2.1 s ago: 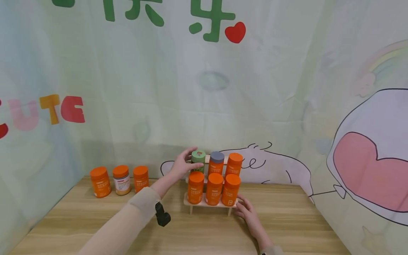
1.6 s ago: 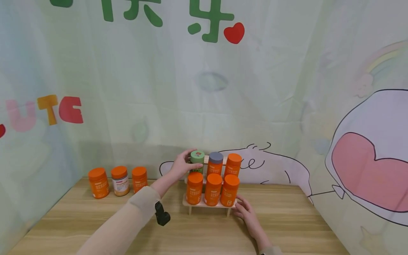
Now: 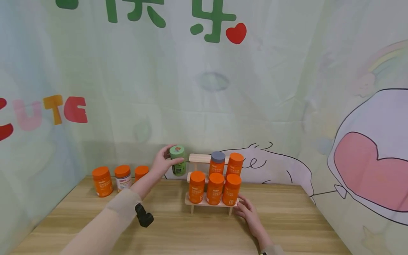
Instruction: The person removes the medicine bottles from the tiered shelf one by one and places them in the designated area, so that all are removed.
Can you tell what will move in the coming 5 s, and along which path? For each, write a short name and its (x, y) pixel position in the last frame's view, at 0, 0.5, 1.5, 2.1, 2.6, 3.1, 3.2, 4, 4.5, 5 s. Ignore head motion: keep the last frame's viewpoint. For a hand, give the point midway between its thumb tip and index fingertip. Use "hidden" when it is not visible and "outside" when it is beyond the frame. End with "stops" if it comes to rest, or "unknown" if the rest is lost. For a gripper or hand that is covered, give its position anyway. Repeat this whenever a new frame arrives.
green medicine bottle: (178, 161) (168, 165) (163, 180) stops
left hand: (173, 150) (162, 155) (157, 170) (156, 171) (155, 170) (155, 170) (156, 170) (157, 163) (165, 155) (180, 152)

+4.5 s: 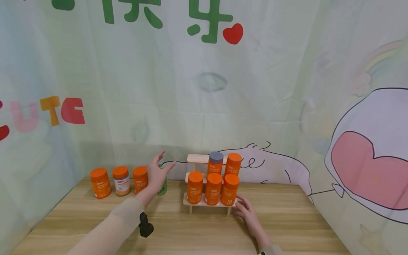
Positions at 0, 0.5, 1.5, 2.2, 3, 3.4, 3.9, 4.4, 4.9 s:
orange bottle with gray lid: (215, 166) (215, 166) (215, 166) (215, 166) (214, 166) (212, 164) (203, 153) (182, 151) (158, 156)
left hand: (164, 156) (178, 153) (204, 150) (210, 155) (210, 157) (207, 154) (195, 143) (174, 141) (150, 144)

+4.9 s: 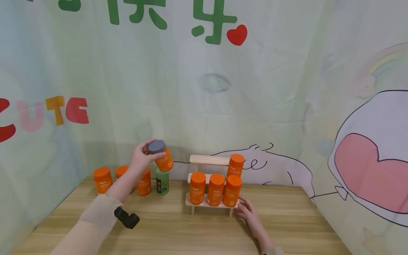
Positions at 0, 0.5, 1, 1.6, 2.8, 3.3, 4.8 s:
orange bottle with gray lid: (161, 156) (137, 166) (118, 179) (104, 190) (103, 194) stops
left hand: (153, 144) (131, 155) (112, 166) (98, 178) (94, 182) (97, 172) (187, 146)

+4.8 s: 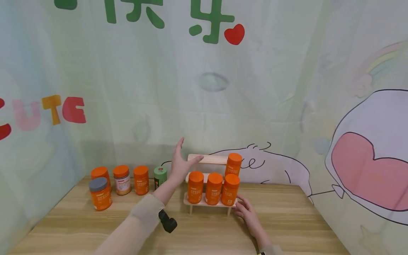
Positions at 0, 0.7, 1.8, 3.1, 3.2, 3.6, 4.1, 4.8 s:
orange medicine bottle: (233, 166) (233, 166) (233, 166) (229, 159) (228, 157) (218, 149) (193, 146) (163, 155)
left hand: (185, 146) (217, 146) (230, 161) (224, 151) (223, 149) (212, 142) (188, 139) (157, 147)

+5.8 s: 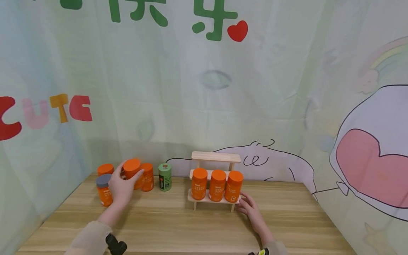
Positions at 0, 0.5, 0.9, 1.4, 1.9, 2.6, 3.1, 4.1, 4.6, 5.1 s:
orange medicine bottle: (135, 174) (129, 183) (130, 186) stops
left hand: (128, 164) (123, 172) (124, 176) (125, 178) (123, 178) (129, 174) (147, 166) (185, 168) (193, 173) (194, 174)

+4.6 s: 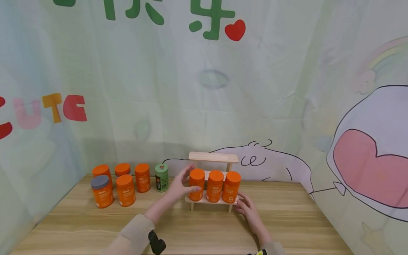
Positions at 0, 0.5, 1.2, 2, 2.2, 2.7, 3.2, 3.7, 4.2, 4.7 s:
orange medicine bottle: (196, 185) (196, 185) (196, 184) (188, 184) (183, 184) (170, 185) (158, 187) (152, 189) stops
left hand: (190, 174) (192, 175) (192, 174) (183, 174) (178, 173) (165, 175) (153, 177) (148, 179) (146, 180) (144, 179)

